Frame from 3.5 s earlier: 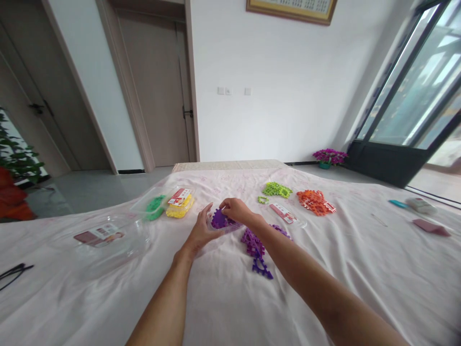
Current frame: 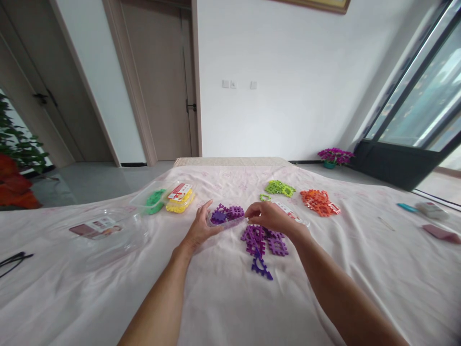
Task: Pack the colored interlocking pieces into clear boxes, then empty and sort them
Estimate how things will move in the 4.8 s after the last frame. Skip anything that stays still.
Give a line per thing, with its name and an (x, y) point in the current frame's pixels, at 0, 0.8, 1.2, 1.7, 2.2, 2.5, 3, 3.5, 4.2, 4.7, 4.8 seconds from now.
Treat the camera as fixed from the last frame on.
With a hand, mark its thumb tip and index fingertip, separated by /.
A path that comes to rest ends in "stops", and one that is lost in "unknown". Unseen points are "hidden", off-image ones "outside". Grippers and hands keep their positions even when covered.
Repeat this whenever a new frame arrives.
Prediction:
indigo triangular interlocking piece: (261, 267) (261, 258) (250, 207) (220, 217) stops
right hand: (251, 222)/(246, 220) (269, 259)/(255, 263) (251, 207)/(245, 201) (228, 214)/(220, 218) (232, 218)/(222, 221) (231, 219)/(222, 220) (230, 219)/(224, 220) (234, 216)/(225, 221) (231, 216)/(224, 221) (229, 209)/(223, 208) (228, 209)/(221, 208)

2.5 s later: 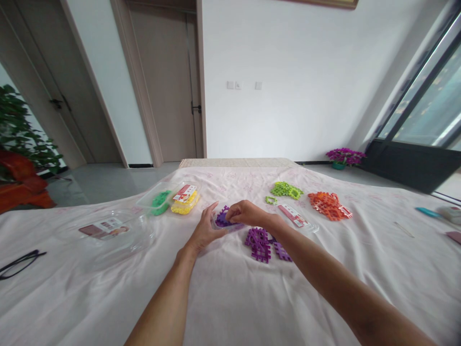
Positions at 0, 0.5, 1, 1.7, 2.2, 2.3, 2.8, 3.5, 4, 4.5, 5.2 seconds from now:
purple square interlocking piece: (252, 238) (252, 238) (252, 238) (252, 238) (252, 238) (252, 238) (252, 238) (250, 238) (240, 211) (224, 217) (226, 215)
right hand: (236, 222)/(227, 223) (235, 222)/(229, 223) (240, 219)/(230, 224) (236, 219)/(229, 224) (234, 212)/(229, 211) (233, 212)/(227, 211) (247, 209)/(241, 207) (255, 250)/(247, 239) (248, 219)/(241, 208) (230, 217)/(221, 215) (279, 229)/(274, 217)

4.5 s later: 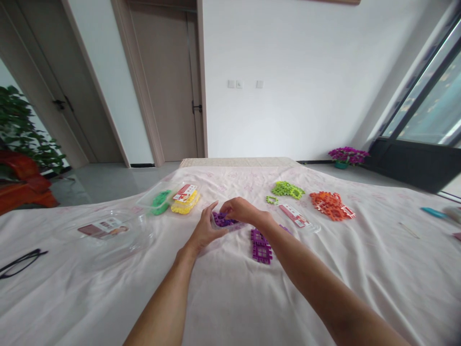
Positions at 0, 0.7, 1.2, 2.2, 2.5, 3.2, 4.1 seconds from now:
purple interlocking piece: hidden (282, 234) (270, 227) (247, 215) (246, 217) (238, 210) hidden
magenta square interlocking piece: (262, 251) (262, 251) (262, 251) (262, 251) (262, 251) (262, 251) (257, 217)
right hand: (229, 217)/(221, 215) (279, 229)/(274, 217) unknown

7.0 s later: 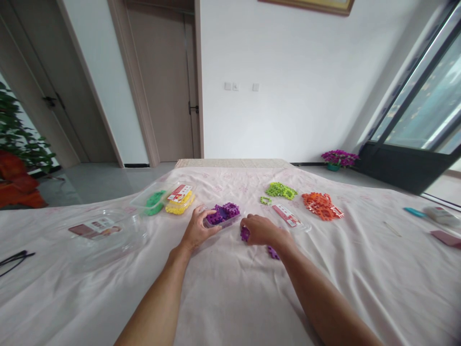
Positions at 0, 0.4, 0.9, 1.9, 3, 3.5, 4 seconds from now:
clear plastic box: (222, 216) (226, 220) (229, 222) (224, 218) (224, 217) (227, 221) (223, 221)
magenta square interlocking piece: (245, 234) (255, 211) (242, 215) (234, 210) hidden hidden hidden
dark purple open frame piece: (259, 232) (259, 232) (259, 232) (259, 232) (255, 228) (238, 209) (222, 217)
right hand: (251, 240)/(242, 229) (258, 219)/(251, 210) (243, 219)/(237, 210) (265, 229)/(258, 219) (259, 237)/(252, 224) (241, 218)/(234, 201) (227, 221)/(220, 213)

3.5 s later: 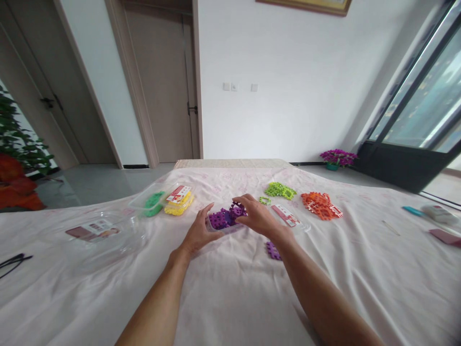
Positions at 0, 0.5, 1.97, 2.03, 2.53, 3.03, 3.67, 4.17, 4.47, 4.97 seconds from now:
clear plastic box: (226, 222) (222, 222) (224, 218) (224, 218) (227, 221) (229, 222) (227, 220) (218, 213) stops
dark purple open frame piece: (237, 210) (221, 217) (219, 215) (219, 215) hidden hidden hidden hidden hidden hidden
light purple lattice piece: (276, 234) (276, 234) (266, 225) (265, 224) (253, 204) (242, 213) (238, 213) hidden hidden hidden
light purple square piece: (274, 251) (274, 251) (274, 251) (274, 251) (274, 251) (274, 251) (274, 251) (274, 251) (277, 253) (265, 254)
left hand: (222, 233)/(213, 205) (224, 232)/(214, 205) (220, 230)/(216, 212) (220, 229)/(215, 210) (222, 232)/(216, 208) (223, 235)/(218, 210) (223, 232)/(216, 208) (215, 223)/(206, 204) stops
right hand: (240, 218)/(233, 201) (226, 222)/(219, 214) unknown

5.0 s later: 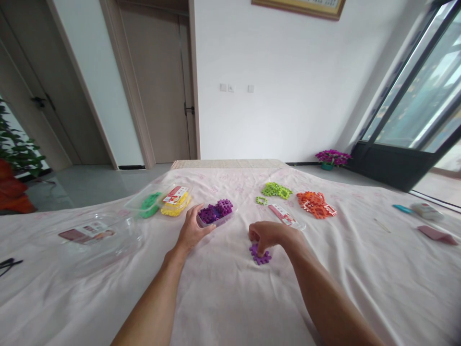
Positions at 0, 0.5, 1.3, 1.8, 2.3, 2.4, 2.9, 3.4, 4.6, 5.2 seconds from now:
clear plastic box: (215, 214) (219, 217) (225, 222) (226, 221) (225, 222) (225, 222) (225, 221) (225, 221) (223, 219) (227, 222)
clear lid with red label: (285, 215) (285, 215) (285, 215) (285, 215) (285, 215) (285, 215) (285, 215) (285, 215) hidden (260, 207)
light purple square piece: (260, 253) (250, 221) (237, 215) stops
right hand: (260, 258)/(253, 242) (254, 221)/(252, 221) (242, 214)/(237, 216) (242, 216)/(236, 220) (240, 216)/(236, 220) (240, 215)/(236, 220) (241, 219)/(235, 222) (240, 214)/(234, 209) unknown

